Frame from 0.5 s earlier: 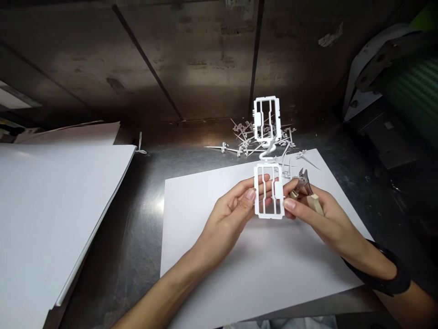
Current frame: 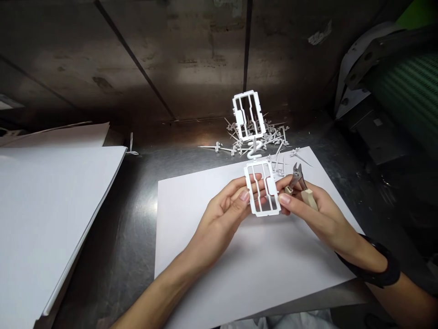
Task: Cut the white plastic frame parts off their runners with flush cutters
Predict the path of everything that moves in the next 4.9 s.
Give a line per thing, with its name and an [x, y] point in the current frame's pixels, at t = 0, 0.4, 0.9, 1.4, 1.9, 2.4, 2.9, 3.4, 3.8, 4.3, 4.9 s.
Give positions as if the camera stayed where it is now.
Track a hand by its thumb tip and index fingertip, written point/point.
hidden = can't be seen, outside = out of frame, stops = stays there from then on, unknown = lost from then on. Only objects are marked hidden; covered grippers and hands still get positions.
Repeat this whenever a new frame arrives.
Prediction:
white plastic frame part: [248, 115] [243, 119] [248, 120] [248, 126] [190, 150] [186, 129] [184, 132] [190, 127] [185, 123] [190, 120] [241, 135]
white plastic frame part: [262, 188] [261, 191] [257, 195] [256, 196] [232, 208] [209, 205] [209, 199] [216, 200] [215, 197] [217, 204] [231, 221]
flush cutters with cream handles: [301, 186] [301, 187] [291, 191] [290, 192] [294, 208] [303, 194] [300, 191] [299, 192] [295, 195] [294, 197] [290, 198]
white S-shaped plastic runner: [255, 150] [252, 152] [255, 165] [254, 168] [211, 176] [197, 165] [197, 162] [203, 160] [201, 158] [205, 161] [235, 185]
left hand: [253, 190]/[261, 174] [252, 193]/[256, 173] [249, 197]/[255, 184] [249, 197]/[253, 184] [244, 206]/[248, 177] [187, 175]/[229, 182] [189, 168]/[224, 176] [193, 167]/[231, 172] [191, 166]/[231, 168] [194, 169]/[239, 174] [220, 189]/[261, 213]
right hand: [278, 194]/[278, 199] [277, 193]/[275, 197] [276, 192]/[269, 200] [275, 194]/[268, 197] [270, 210]/[265, 211] [277, 200]/[273, 198] [276, 203]/[274, 199] [276, 204]/[272, 201] [274, 205]/[270, 204] [273, 204]/[270, 206] [271, 199]/[264, 206]

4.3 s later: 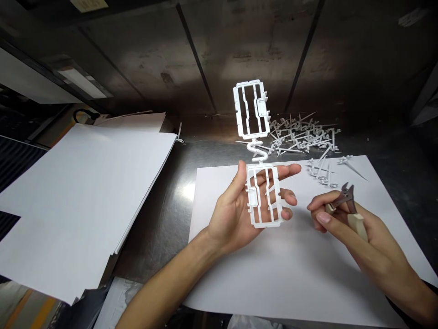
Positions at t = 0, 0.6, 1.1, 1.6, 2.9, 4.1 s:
white plastic frame part: [251, 110] [299, 130] [297, 132] [282, 128] [248, 125] [280, 129]
white plastic frame part: [264, 196] [276, 216] [276, 215] [268, 198] [251, 197] [266, 215]
flush cutters with cream handles: [348, 207] [343, 207] [342, 208] [353, 203] [355, 200] [361, 207]
white S-shaped plastic runner: [257, 152] [283, 181] [283, 181] [272, 168] [249, 157] [271, 177]
left hand: [243, 158]/[294, 170] [267, 182]/[310, 215] [267, 179]/[310, 214] [291, 188]/[285, 195] [245, 159]/[265, 194] [259, 174]/[302, 227]
right hand: [318, 209]/[313, 211] [321, 204]/[306, 209] [322, 203]/[306, 208] [325, 200]/[316, 204] [325, 205]/[317, 204] [326, 201]/[335, 228]

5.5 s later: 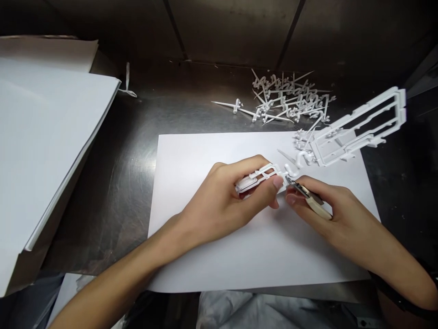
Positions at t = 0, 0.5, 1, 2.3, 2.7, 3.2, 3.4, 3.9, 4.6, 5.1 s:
white plastic frame part: [359, 126] [353, 149] [347, 154] [287, 169] [281, 212] [290, 190] [281, 179] [257, 173] [243, 163] [259, 179]
white plastic frame part: [259, 179] [260, 187] [262, 188] [238, 180] [220, 184] [185, 193] stops
flush cutters with cream handles: [308, 196] [309, 205] [308, 207] [329, 187] [318, 209] [347, 179] [350, 173] [341, 172] [331, 171] [382, 169]
white S-shaped plastic runner: [299, 163] [298, 175] [298, 178] [253, 175] [257, 197] [285, 138] [280, 126] [254, 99] [251, 103] [299, 138]
left hand: [284, 190]/[281, 199] [288, 194]/[281, 210] [285, 195]/[281, 211] [260, 178]/[259, 178] [270, 171]/[267, 192] [298, 193]/[311, 173] [282, 176]/[307, 159] [269, 161]/[298, 150] [221, 121]/[282, 138] [284, 178]/[265, 163]
right hand: [288, 198]/[301, 209] [286, 207]/[300, 223] [285, 210]/[306, 229] [305, 186]/[302, 172] [288, 204]/[295, 213] [304, 184]/[302, 197] [312, 180]/[299, 184] [307, 180]/[293, 182] [301, 182]/[290, 184] [325, 178]/[319, 189]

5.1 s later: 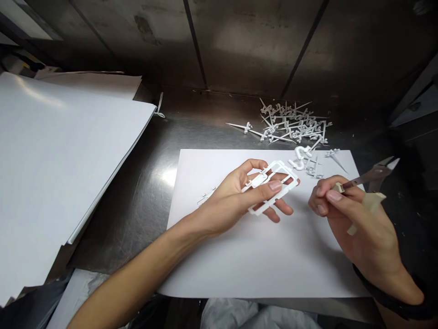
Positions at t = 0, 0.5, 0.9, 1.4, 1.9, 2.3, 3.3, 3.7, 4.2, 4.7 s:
white plastic frame part: [271, 188] [268, 187] [262, 181] [263, 190] [264, 193] [267, 196] [268, 181] [264, 177] [258, 175] [232, 184]
flush cutters with cream handles: [368, 184] [342, 186] [317, 202] [305, 212] [306, 215] [308, 218] [300, 211] [293, 210] stops
white S-shaped plastic runner: [301, 158] [291, 154] [291, 167] [296, 181] [298, 187] [299, 190] [231, 122] stops
left hand: [291, 187]/[275, 176] [250, 148]/[283, 174] [288, 182]/[284, 188] [285, 198]/[281, 206] [288, 202]/[285, 209] [289, 203]/[287, 213] [279, 186]/[282, 175] [250, 151]/[284, 152] [250, 147]/[276, 150] [247, 158]/[256, 169]
right hand: [324, 190]/[320, 199] [310, 194]/[301, 203] [296, 201]/[297, 212] [290, 213]/[299, 227] [288, 215]/[298, 229] [288, 217]/[309, 239] [283, 206]/[291, 223] [279, 208]/[293, 226] stops

